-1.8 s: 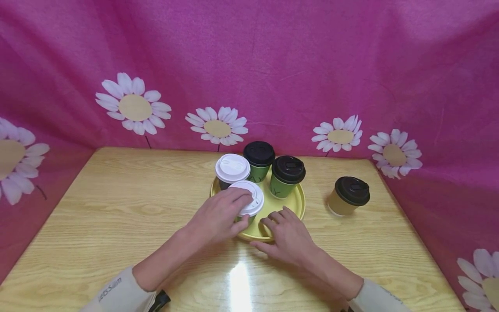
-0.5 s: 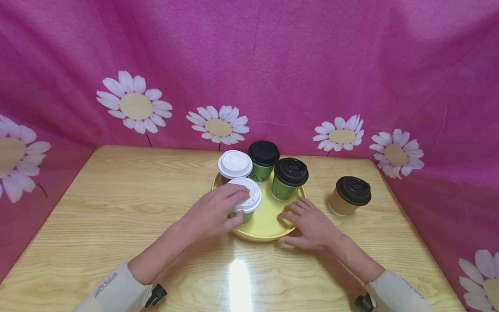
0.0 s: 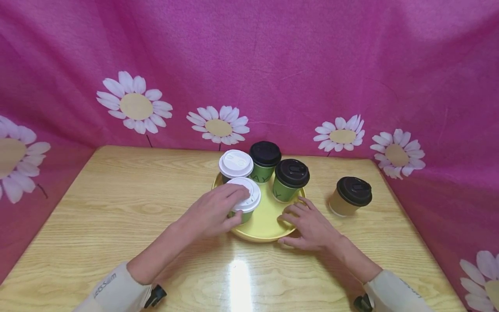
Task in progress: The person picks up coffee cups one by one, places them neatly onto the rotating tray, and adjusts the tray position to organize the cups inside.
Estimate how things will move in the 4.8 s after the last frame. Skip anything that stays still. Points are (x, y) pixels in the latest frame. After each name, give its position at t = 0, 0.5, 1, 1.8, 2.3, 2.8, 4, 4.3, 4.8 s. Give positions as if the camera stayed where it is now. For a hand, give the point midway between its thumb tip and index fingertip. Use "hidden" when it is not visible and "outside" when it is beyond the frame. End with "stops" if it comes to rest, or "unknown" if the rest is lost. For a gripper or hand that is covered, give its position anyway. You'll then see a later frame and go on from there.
left hand: (247, 201) (252, 201) (274, 230) (268, 233) stops
right hand: (281, 227) (280, 228) (277, 229) (276, 230) (276, 230) (282, 225) (349, 209) (359, 205) (357, 199)

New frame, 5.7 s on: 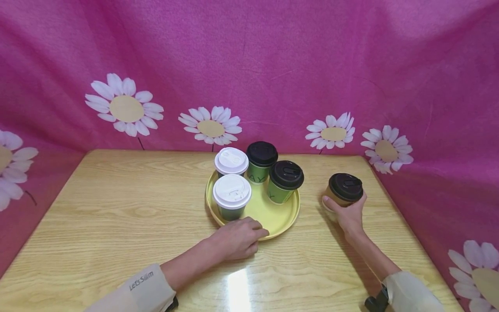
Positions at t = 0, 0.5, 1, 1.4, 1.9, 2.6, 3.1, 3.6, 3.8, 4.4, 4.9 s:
brown paper cup with black lid: (342, 192) (342, 191) (343, 189) (342, 191) (334, 196) (316, 201) (302, 202) (292, 201) (289, 200) (283, 202) (282, 204)
left hand: (263, 234) (263, 234) (263, 234) (264, 234) (263, 234) (264, 234) (264, 234) (263, 235) (263, 235) (263, 231) (266, 224)
right hand: (340, 189) (340, 188) (341, 186) (338, 189) (329, 194) (312, 199) (302, 198) (293, 198) (289, 198) (283, 200) (282, 201)

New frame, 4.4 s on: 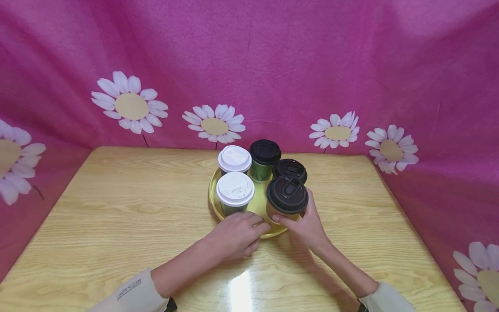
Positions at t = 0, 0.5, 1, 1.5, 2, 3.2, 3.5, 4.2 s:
brown paper cup with black lid: (286, 200) (285, 202) (280, 203) (278, 204) (276, 205) (272, 207) stops
left hand: (266, 229) (269, 222) (270, 206) (277, 209) stops
right hand: (286, 198) (285, 199) (280, 200) (278, 202) (278, 203) (273, 206) stops

